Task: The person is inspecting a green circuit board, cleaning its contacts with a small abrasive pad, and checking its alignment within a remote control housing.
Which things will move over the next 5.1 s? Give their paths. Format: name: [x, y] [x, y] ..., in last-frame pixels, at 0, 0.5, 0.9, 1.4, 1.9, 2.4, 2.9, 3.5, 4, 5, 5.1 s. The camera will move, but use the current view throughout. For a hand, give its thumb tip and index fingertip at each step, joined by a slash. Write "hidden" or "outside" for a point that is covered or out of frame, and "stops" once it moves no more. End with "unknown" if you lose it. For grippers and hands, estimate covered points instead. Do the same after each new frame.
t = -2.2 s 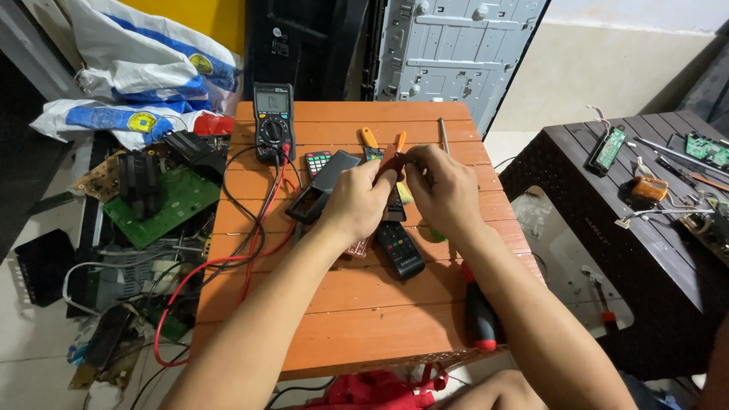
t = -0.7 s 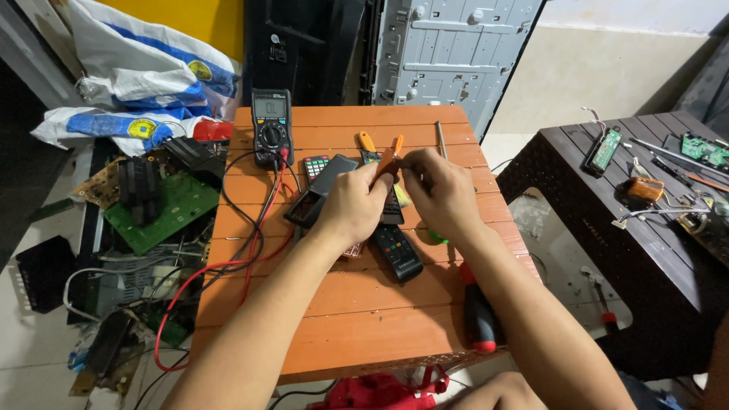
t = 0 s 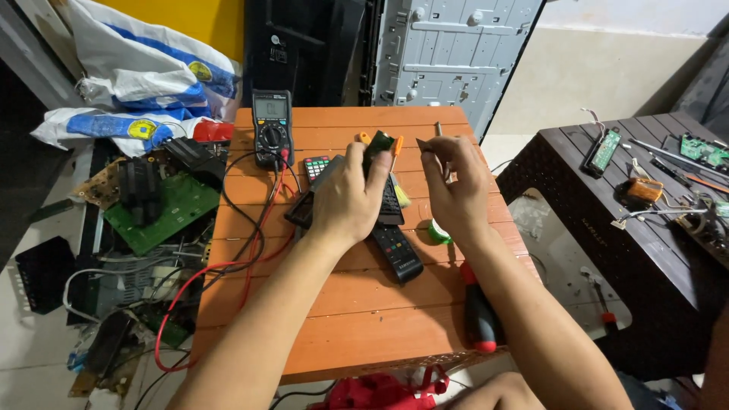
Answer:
green remote circuit board: [374, 159] [384, 172] [384, 173] [383, 173] [384, 173] [388, 172] stops
thin metal scraping blade: [424, 147] [413, 152] [413, 156] [409, 156] [408, 159] [409, 161] [414, 194] stops
left hand: [391, 154]/[373, 158] [403, 176]/[381, 171] [401, 181]/[383, 171] [400, 179]/[383, 171] [397, 181]/[381, 174] [391, 180]/[392, 168] [392, 171]/[398, 153] stops
right hand: [429, 150]/[428, 147] [423, 153]/[417, 149] [414, 156]/[412, 153] [415, 157]/[413, 155] [414, 158]/[411, 156] [412, 164]/[412, 160] stops

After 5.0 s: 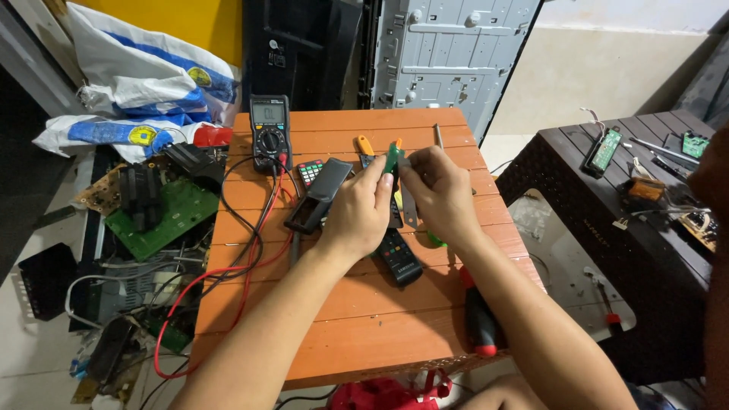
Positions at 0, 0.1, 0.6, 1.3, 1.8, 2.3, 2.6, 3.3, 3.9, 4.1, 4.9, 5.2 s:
right hand: [408, 170]/[411, 166] [410, 168]/[412, 164] [409, 168]/[412, 164] [409, 169]/[413, 164] [406, 167]/[409, 164] [412, 163]/[415, 161] [409, 166]/[411, 163] [411, 164]/[414, 161] [412, 164]/[415, 161] [406, 167]/[410, 163] [417, 159]/[421, 152] [410, 163]/[413, 157]

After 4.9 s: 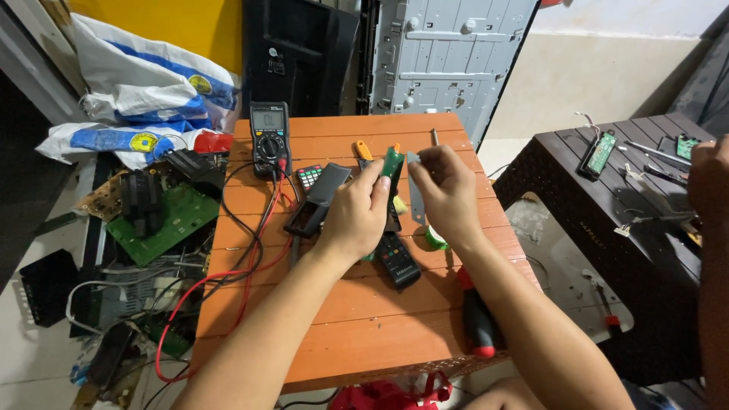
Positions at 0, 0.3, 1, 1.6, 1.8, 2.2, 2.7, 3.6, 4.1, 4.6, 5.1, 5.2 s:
green remote circuit board: [390, 175] [387, 175] [375, 178] [379, 185] stops
thin metal scraping blade: [416, 192] [411, 194] [417, 183] [406, 160] [408, 164] [401, 166] [402, 165] [391, 173] stops
left hand: [386, 177]/[388, 159] [383, 176]/[387, 159] [393, 175]/[377, 154] [395, 189]/[392, 182] [393, 190]/[389, 186] [394, 183]/[399, 193] [399, 186]/[397, 184] [388, 184]/[391, 191] [393, 189]/[396, 190] [392, 187]/[393, 190] [388, 182]/[389, 184] [391, 188]/[392, 191]
right hand: [415, 164]/[418, 157] [408, 168]/[410, 162] [419, 160]/[420, 157] [414, 160]/[408, 157] [409, 161]/[406, 159] [403, 167]/[404, 166] [405, 163]/[405, 162] [397, 174]/[397, 175] [403, 169]/[403, 169] [397, 173]/[401, 177] stops

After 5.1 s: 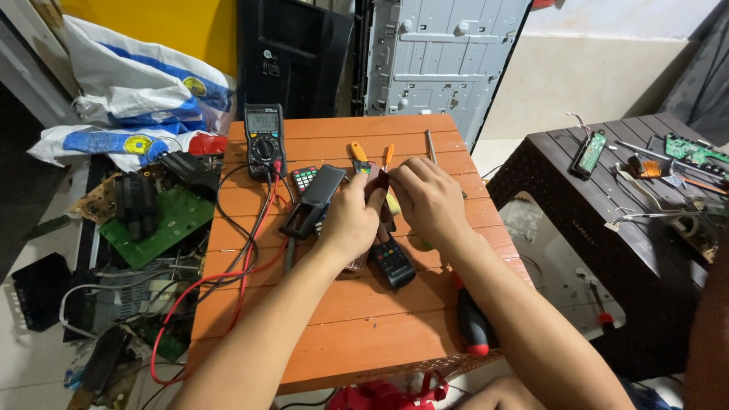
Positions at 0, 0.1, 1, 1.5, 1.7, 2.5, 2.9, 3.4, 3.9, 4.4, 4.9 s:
green remote circuit board: [371, 191] [371, 190] [370, 190] [371, 189] [370, 191] [371, 191] [371, 189] [371, 189] [372, 190] [366, 209] [360, 202]
thin metal scraping blade: [386, 173] [386, 172] [385, 172] [387, 171] [385, 172] [384, 174] [388, 171] [389, 170] [388, 170] [398, 164] [399, 160]
left hand: [383, 183]/[384, 185] [386, 188]/[387, 192] [383, 189]/[384, 186] [380, 187]/[380, 190] [381, 188]/[382, 187] [381, 190]/[381, 192] [380, 189]/[382, 190] [381, 188]/[383, 192] [379, 187]/[380, 191] [369, 172]/[376, 184] [351, 151]/[385, 172]
right hand: [390, 176]/[394, 181] [390, 175]/[393, 180] [391, 175]/[393, 179] [394, 173]/[397, 176] [390, 178]/[395, 183] [391, 178]/[394, 181] [394, 174]/[398, 176] [395, 173]/[396, 175] [396, 173]/[396, 174] [400, 166]/[401, 165] [407, 161]/[403, 158]

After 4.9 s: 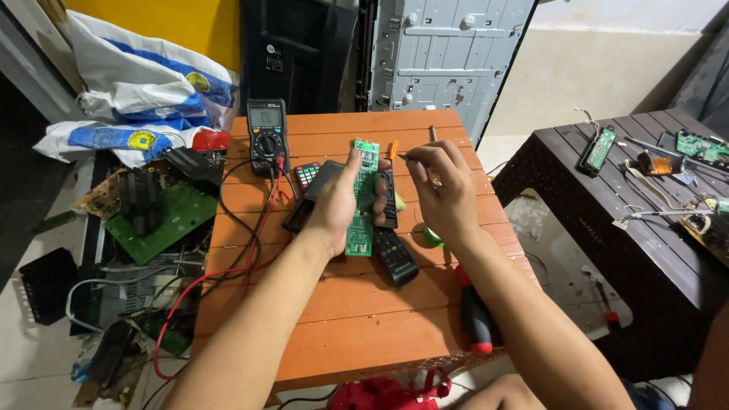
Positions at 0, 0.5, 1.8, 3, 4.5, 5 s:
thin metal scraping blade: [403, 156] [395, 162] [391, 171] [404, 157] [368, 195] [368, 196]
left hand: [354, 146]/[389, 168] [359, 159]/[392, 184] [368, 163]/[396, 196] [345, 146]/[383, 160] [346, 138]/[377, 146] [348, 139]/[377, 145]
right hand: [411, 157]/[407, 154] [400, 163]/[395, 160] [396, 165]/[400, 163] [411, 156]/[414, 148] [373, 196]/[366, 194] [372, 197]/[370, 199]

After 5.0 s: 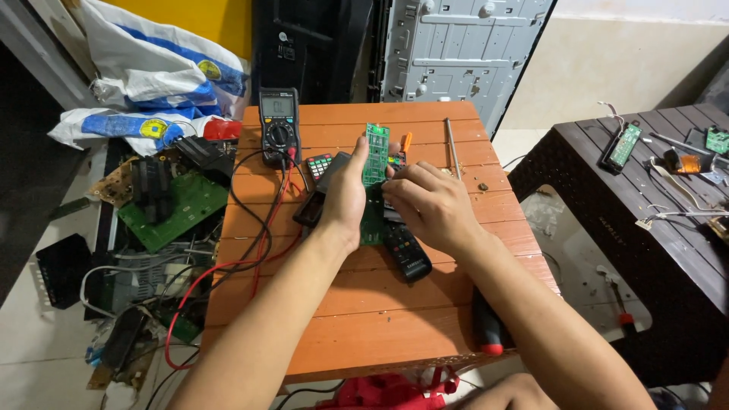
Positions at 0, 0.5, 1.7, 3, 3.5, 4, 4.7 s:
left hand: [363, 131]/[392, 137] [362, 134]/[394, 142] [364, 136]/[395, 144] [371, 139]/[404, 149] [370, 136]/[402, 145] [376, 136]/[409, 147] [369, 138]/[400, 146]

